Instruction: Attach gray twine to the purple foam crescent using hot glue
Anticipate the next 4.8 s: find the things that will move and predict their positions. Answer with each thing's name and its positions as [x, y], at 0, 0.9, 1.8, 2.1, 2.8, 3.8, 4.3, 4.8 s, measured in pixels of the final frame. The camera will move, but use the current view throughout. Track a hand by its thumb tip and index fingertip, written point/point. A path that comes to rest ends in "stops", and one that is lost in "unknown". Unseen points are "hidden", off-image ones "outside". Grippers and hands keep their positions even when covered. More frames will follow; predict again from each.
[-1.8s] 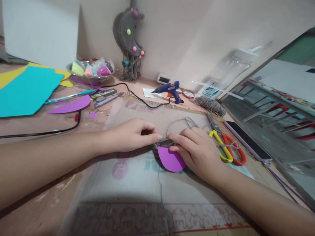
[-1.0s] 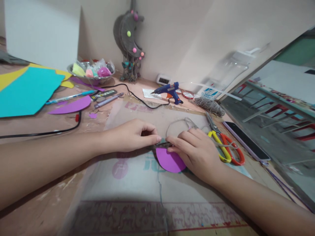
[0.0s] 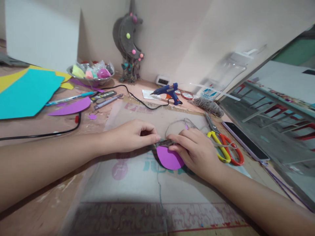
purple foam crescent: [169, 158] [166, 143] [167, 147] [168, 145] [167, 146] [166, 146] [166, 144] [167, 143]
small metal thread snips: [168, 142] [175, 153] [177, 158] [178, 156] [176, 156] [177, 157] [177, 157] [179, 162]
left hand: [161, 138]/[153, 145] [159, 128]/[152, 136] [159, 138]/[156, 143] [154, 124]/[152, 134] [162, 135]/[159, 136] [160, 134]/[157, 139] [160, 133]/[159, 135] [161, 134]/[163, 135]
right hand: [170, 147]/[167, 139] [166, 161]/[170, 138] [173, 145]/[173, 144] stops

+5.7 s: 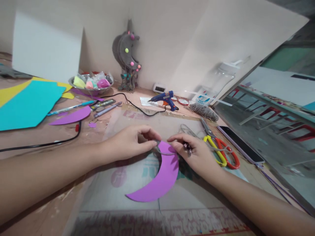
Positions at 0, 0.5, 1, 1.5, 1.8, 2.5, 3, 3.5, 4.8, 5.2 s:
purple foam crescent: [166, 177] [149, 178] [144, 185] stops
small metal thread snips: [188, 148] [183, 164] [179, 155] [170, 148] stops
gray twine strand: [167, 153] [163, 159] [162, 164] [162, 168] stops
left hand: [156, 143]/[160, 142] [161, 145]/[157, 149] [160, 147]/[155, 153] [159, 149]/[154, 155] stops
right hand: [172, 143]/[170, 144] [166, 155]/[167, 160] [169, 158]/[169, 150] [173, 150]/[167, 140] [171, 151]/[165, 143] [171, 152]/[166, 144] [172, 151]/[166, 141] [169, 153]/[164, 144] stops

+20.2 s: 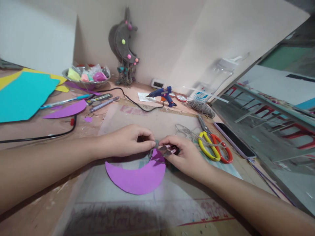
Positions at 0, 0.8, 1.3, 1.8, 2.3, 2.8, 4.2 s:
purple foam crescent: [143, 180] [147, 175] [143, 183] [145, 182] [142, 177] [145, 172] [143, 174]
small metal thread snips: [168, 151] [175, 150] [169, 156] [171, 155] [170, 157] [172, 154] [170, 154]
right hand: [164, 151]/[159, 149] [166, 146]/[163, 146] [161, 155]/[160, 156] [161, 153]/[161, 155] [160, 155]/[160, 157] [161, 153]/[161, 154] [162, 153]/[162, 156]

